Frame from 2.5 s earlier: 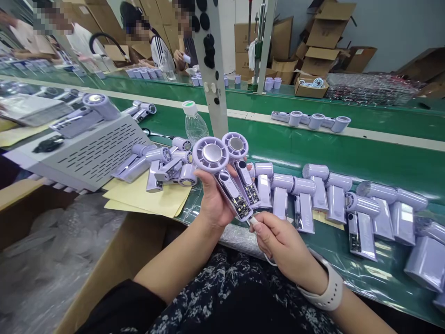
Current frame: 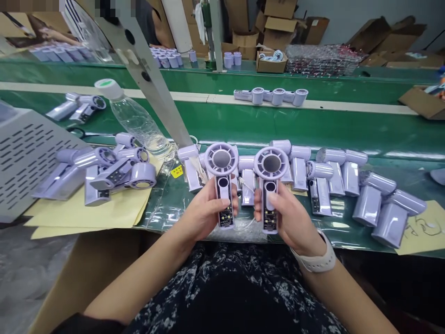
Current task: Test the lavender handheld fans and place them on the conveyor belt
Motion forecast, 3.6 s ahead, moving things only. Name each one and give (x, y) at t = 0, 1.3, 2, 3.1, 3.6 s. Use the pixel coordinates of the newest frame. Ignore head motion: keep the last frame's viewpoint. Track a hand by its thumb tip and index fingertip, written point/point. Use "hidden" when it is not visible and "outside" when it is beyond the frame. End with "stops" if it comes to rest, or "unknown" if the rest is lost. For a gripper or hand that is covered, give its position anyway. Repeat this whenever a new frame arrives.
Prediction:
lavender handheld fan: (222, 181) (216, 180) (220, 182) (237, 188) (236, 192)
lavender handheld fan: (270, 184) (267, 189) (269, 188) (268, 190) (280, 196)
left hand: (234, 200)/(233, 180) (229, 194)/(226, 180) (231, 195)/(229, 186) (235, 198)/(232, 183) (237, 191)/(245, 187)
right hand: (266, 192)/(261, 190) (260, 202)/(256, 193) (264, 199)/(260, 193) (280, 183)/(264, 185) (293, 184)/(273, 191)

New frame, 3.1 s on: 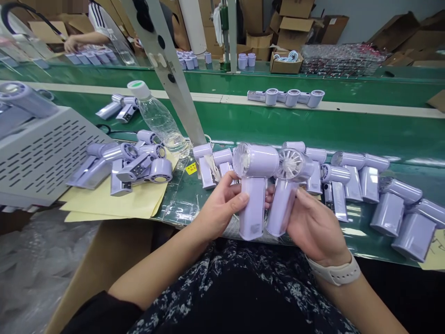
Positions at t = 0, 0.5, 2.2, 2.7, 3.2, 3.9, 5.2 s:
lavender handheld fan: (254, 186) (252, 189) hidden (312, 201) outside outside hidden
lavender handheld fan: (286, 188) (299, 194) hidden (370, 207) outside outside hidden
lavender handheld fan: (391, 204) (391, 204) (391, 204) (391, 204) (391, 204) (411, 191) (191, 160)
lavender handheld fan: (419, 229) (419, 229) (419, 229) (419, 229) (419, 229) outside (207, 147)
white charging cable: (256, 224) (256, 224) (256, 224) (256, 224) (256, 224) (256, 224) (246, 243)
left hand: (252, 195)/(247, 181) (252, 189)/(259, 185) unknown
right hand: (296, 183)/(279, 184) (309, 184)/(288, 190) unknown

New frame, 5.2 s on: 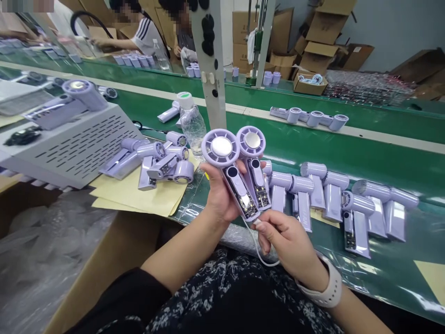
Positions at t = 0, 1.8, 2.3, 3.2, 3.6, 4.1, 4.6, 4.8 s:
lavender handheld fan: (232, 172) (148, 170) (163, 207) (187, 223) (211, 206) (238, 186) (260, 181) (262, 189)
lavender handheld fan: (255, 164) (177, 159) (184, 198) (200, 229) (236, 175) (378, 214) (350, 203) (348, 206)
white charging cable: (264, 261) (261, 243) stops
off-white wiping cloth: hidden (233, 178) (224, 171) (235, 192) (251, 181) (275, 165) stops
left hand: (202, 156)/(244, 175) (114, 171)/(171, 180) (142, 189)/(184, 211) (180, 198)/(207, 233) unknown
right hand: (254, 220)/(259, 238) (264, 193)/(261, 197) (226, 170)/(223, 175) (230, 162)/(235, 175) (248, 225)/(240, 197) (330, 225)/(320, 210) (318, 215)/(308, 209) (315, 219)/(306, 212)

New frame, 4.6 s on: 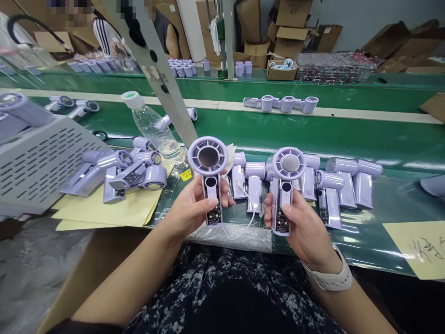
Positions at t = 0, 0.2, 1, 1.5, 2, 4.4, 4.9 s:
lavender handheld fan: (210, 176) (209, 185) (211, 183) (216, 190) (240, 199) (202, 223) (228, 208)
lavender handheld fan: (286, 186) (281, 189) (274, 195) (279, 198) (280, 209) hidden hidden
left hand: (220, 201)/(227, 174) (221, 208)/(230, 181) (219, 200)/(222, 186) (224, 203)/(227, 192) (229, 200)/(233, 192) (209, 182)/(208, 157) (233, 213)/(225, 185)
right hand: (279, 201)/(274, 196) (275, 205)/(269, 199) (270, 205)/(263, 207) (274, 207)/(265, 201) (287, 200)/(268, 197) unknown

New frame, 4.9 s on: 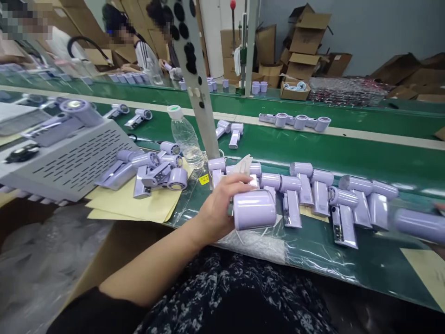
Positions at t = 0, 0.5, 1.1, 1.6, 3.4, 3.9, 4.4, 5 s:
lavender handheld fan: (254, 210) (216, 212) (186, 197) (193, 209) hidden hidden hidden hidden
lavender handheld fan: (222, 129) (222, 129) (222, 129) (222, 129) hidden (252, 136) (212, 170) (214, 190)
lavender handheld fan: (236, 135) (236, 135) (236, 135) (236, 135) (236, 135) (272, 132) (233, 166) (234, 182)
white charging cable: (259, 246) (259, 246) (259, 246) (259, 246) (259, 246) (248, 239) (262, 239) (245, 249)
off-white wiping cloth: (241, 167) (241, 167) (240, 176) (245, 184) (256, 186) stops
left hand: (256, 216)/(255, 189) (229, 198)/(218, 172) (193, 200)/(186, 170) (186, 215)/(197, 199) unknown

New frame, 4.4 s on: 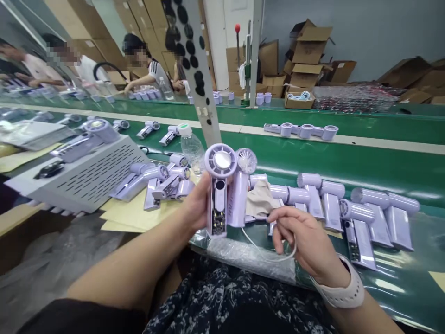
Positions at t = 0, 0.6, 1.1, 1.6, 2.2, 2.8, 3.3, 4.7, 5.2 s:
lavender handheld fan: (220, 184) (222, 204) (222, 205) (217, 190) (214, 197) (212, 193) (229, 235) (214, 228) (183, 174)
lavender handheld fan: (241, 184) (251, 197) (244, 197) (240, 176) (240, 184) (231, 186) (254, 234) (243, 189) (278, 206)
white charging cable: (271, 258) (254, 268) (269, 261) (252, 259) (257, 274) (266, 254) stops
off-white wiping cloth: (261, 199) (261, 199) (261, 199) (261, 199) (261, 199) (261, 199) (255, 226) (255, 190) (255, 190)
left hand: (216, 165)/(234, 184) (202, 203)/(235, 204) (202, 196)/(233, 207) (194, 187)/(232, 198) (189, 191)/(229, 203) (198, 186)/(225, 197) (203, 221)/(238, 240) (213, 257)/(230, 236) (190, 180)/(202, 179)
right hand: (272, 215)/(265, 214) (255, 226)/(255, 217) (293, 207)/(296, 187) (240, 237)/(249, 259) (250, 231)/(256, 256) (292, 207)/(290, 205) (248, 209)/(249, 183) (238, 213)/(238, 185) (262, 230)/(266, 209)

